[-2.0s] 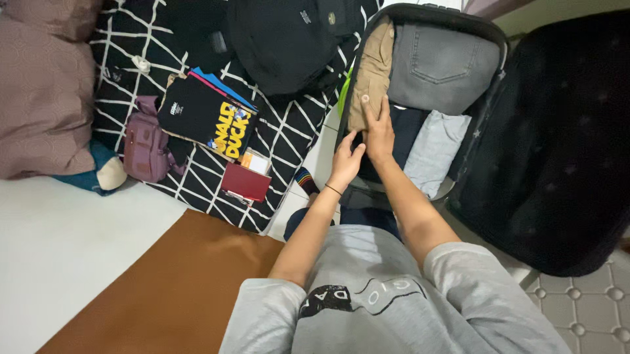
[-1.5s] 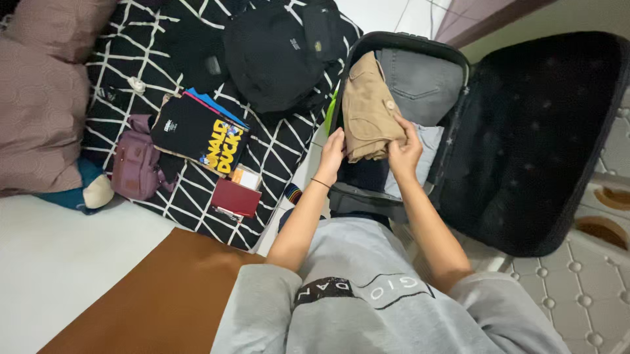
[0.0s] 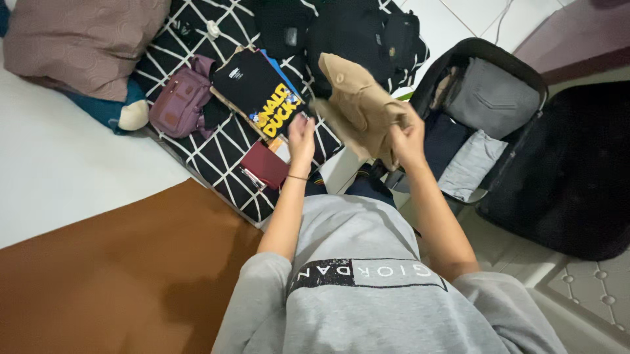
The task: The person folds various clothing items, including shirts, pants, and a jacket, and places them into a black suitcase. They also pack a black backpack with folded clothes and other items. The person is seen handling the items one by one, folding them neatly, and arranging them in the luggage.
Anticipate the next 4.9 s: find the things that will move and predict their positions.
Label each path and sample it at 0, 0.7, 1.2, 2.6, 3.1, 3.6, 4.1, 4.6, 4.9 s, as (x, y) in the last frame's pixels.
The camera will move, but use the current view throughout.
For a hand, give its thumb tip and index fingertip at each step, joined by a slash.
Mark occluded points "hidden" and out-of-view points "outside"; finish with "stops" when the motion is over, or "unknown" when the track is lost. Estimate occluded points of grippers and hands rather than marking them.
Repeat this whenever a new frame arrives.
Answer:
khaki shorts with buttons: (361, 108) (299, 104) (292, 101) (268, 6) stops
gray jeans: (492, 98) (492, 98) (492, 98) (492, 98) (492, 98) (492, 98) (486, 102) (507, 98) (500, 65)
left hand: (312, 119)/(300, 111) (269, 125)/(272, 105) (250, 102)/(240, 85) (294, 64)/(290, 56) (390, 120)/(393, 109) (438, 128)/(442, 115) (444, 112)/(435, 96) (458, 117)/(446, 102) (471, 109)/(462, 75)
right hand: (394, 127)/(390, 104) (339, 106)/(320, 113) (299, 79)/(300, 69) (292, 55)/(294, 53) (397, 127)/(401, 127) (473, 139)/(469, 135) (473, 126)/(458, 125) (488, 112)/(499, 112) (454, 109)/(475, 95)

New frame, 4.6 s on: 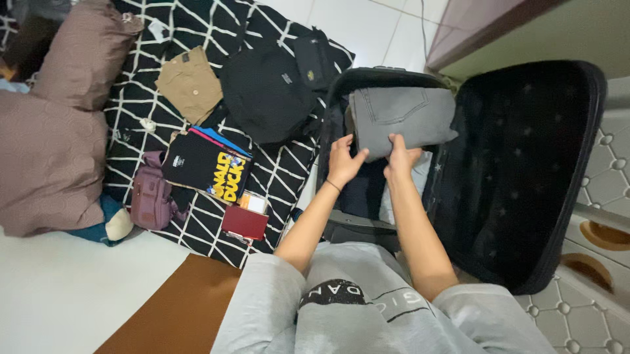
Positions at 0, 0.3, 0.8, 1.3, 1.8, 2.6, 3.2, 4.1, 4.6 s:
gray jeans: (402, 118) (352, 114) (203, 202) (149, 237) (144, 258) (173, 156) (178, 116) (169, 84) (169, 84)
left hand: (366, 150)/(351, 136) (345, 167)/(323, 133) (166, 224)/(162, 208) (72, 314)/(78, 294) (95, 284)/(105, 269) (131, 164)/(127, 160) (164, 140)/(152, 124) (204, 161)/(202, 153) (293, 167)/(295, 153)
right hand: (393, 135)/(407, 128) (335, 165)/(350, 144) (233, 203)/(233, 204) (160, 207)/(158, 200) (139, 294)/(104, 300) (149, 149)/(158, 136) (168, 138)/(155, 121) (209, 161)/(209, 157) (316, 164)/(320, 159)

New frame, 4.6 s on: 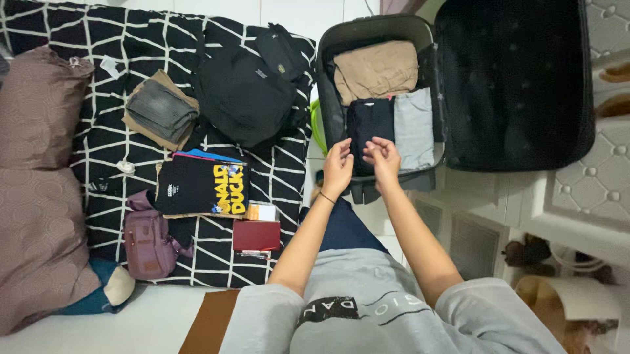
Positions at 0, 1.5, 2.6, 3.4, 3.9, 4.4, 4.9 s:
beige folded pants: (376, 71) (377, 91) (231, 199) (202, 172) (131, 133) (160, 118) (160, 118)
left hand: (352, 156)/(350, 140) (330, 114)/(352, 114) (172, 288)/(152, 267) (156, 200)/(165, 197) (86, 175)/(89, 169) (180, 184)/(181, 184) (217, 167)/(215, 160)
right hand: (372, 147)/(374, 141) (387, 90)/(387, 79) (241, 205)/(236, 197) (183, 200)/(171, 197) (91, 166)/(74, 167) (177, 184)/(171, 182) (214, 166)/(215, 162)

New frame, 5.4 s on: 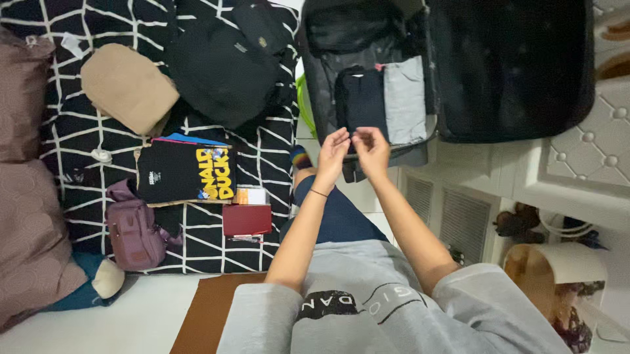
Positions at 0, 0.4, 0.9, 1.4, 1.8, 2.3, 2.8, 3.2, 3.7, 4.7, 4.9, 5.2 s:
light gray T-shirt: (405, 101) (405, 101) (397, 96) (361, 102) (282, 162) (219, 216) (243, 210) (208, 204) (181, 181) stops
navy T-shirt with white print: (360, 100) (360, 100) (360, 100) (360, 100) (360, 100) (360, 100) (360, 100) (360, 100) (360, 100) (360, 100) (340, 128) (341, 127)
left hand: (347, 142)/(344, 129) (367, 136)/(362, 125) (372, 130)/(365, 122) (334, 125)/(333, 116) (246, 203)/(241, 186) (169, 273)/(161, 275) (211, 266)/(220, 253) (156, 249)/(140, 259) (196, 247)/(187, 259) (335, 154)/(327, 145) (335, 153)/(324, 144) (348, 150)/(342, 151)
right hand: (355, 136)/(359, 131) (386, 111)/(403, 92) (390, 113)/(400, 100) (389, 118)/(377, 101) (309, 169)/(288, 158) (230, 235)/(228, 237) (216, 239)/(213, 241) (169, 219)/(165, 214) (211, 213)/(210, 209) (353, 148)/(363, 138) (348, 153)/(353, 140) (345, 144)/(358, 136)

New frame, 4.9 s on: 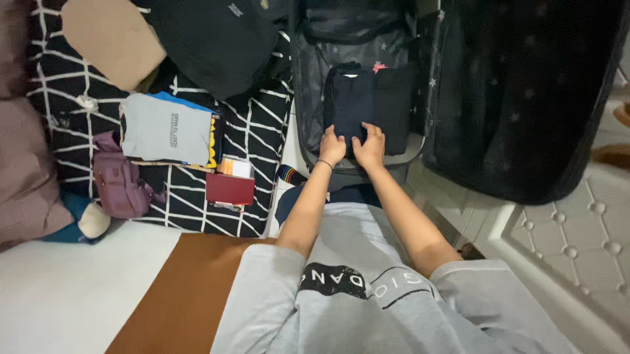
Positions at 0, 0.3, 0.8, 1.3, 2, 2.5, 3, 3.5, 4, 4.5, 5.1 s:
navy T-shirt with white print: (351, 106) (354, 105) (370, 112) (296, 125) (206, 198) (156, 175) (172, 158) (149, 134) stops
black USA T-shirt: (395, 106) (395, 106) (395, 106) (395, 106) (395, 106) (395, 106) (395, 106) (395, 106) (395, 106) (395, 106) (377, 108)
left hand: (342, 134)/(331, 122) (358, 134)/(350, 134) (342, 128)/(336, 118) (272, 144)/(273, 135) (166, 222)/(174, 217) (100, 209)/(112, 204) (171, 196)/(175, 193) (184, 185)/(186, 181) (273, 130)/(275, 120) (348, 133)/(350, 120) (361, 128)/(356, 120)
right hand: (356, 138)/(365, 124) (355, 127)/(372, 120) (382, 111)/(374, 107) (294, 140)/(290, 129) (186, 209)/(176, 211) (103, 177)/(93, 178) (158, 164)/(153, 168) (163, 174)/(158, 170) (285, 118)/(288, 113) (364, 119)/(376, 107) (363, 115)/(380, 108)

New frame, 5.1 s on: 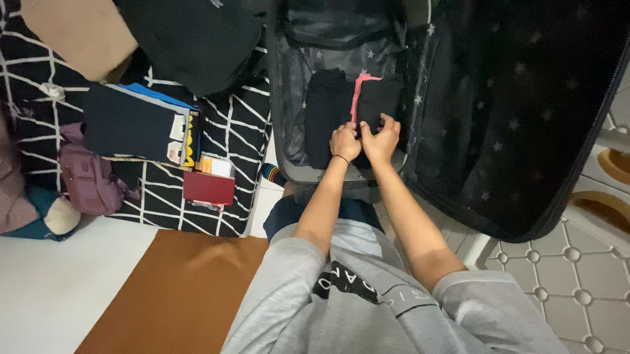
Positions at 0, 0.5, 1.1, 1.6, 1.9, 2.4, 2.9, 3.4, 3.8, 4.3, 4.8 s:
black USA T-shirt: (379, 113) (369, 107) (221, 166) (160, 208) (126, 229) (163, 218) (114, 173) (132, 148) (161, 145) (136, 126) (136, 126)
left hand: (361, 136)/(355, 127) (351, 141)/(346, 130) (204, 210)/(184, 178) (81, 283)/(70, 257) (81, 283)/(72, 261) (133, 252)/(103, 239) (79, 207)/(74, 198) (144, 187)/(133, 177) (177, 182)/(166, 171) (191, 179)/(182, 171) (266, 120)/(267, 108)
right hand: (363, 124)/(382, 115) (365, 117)/(373, 109) (207, 188)/(218, 149) (148, 200)/(154, 177) (100, 266)/(115, 248) (144, 231)/(136, 228) (69, 168)/(63, 174) (134, 156)/(129, 159) (173, 156)/(160, 158) (179, 163)/(170, 156) (295, 110)/(294, 103)

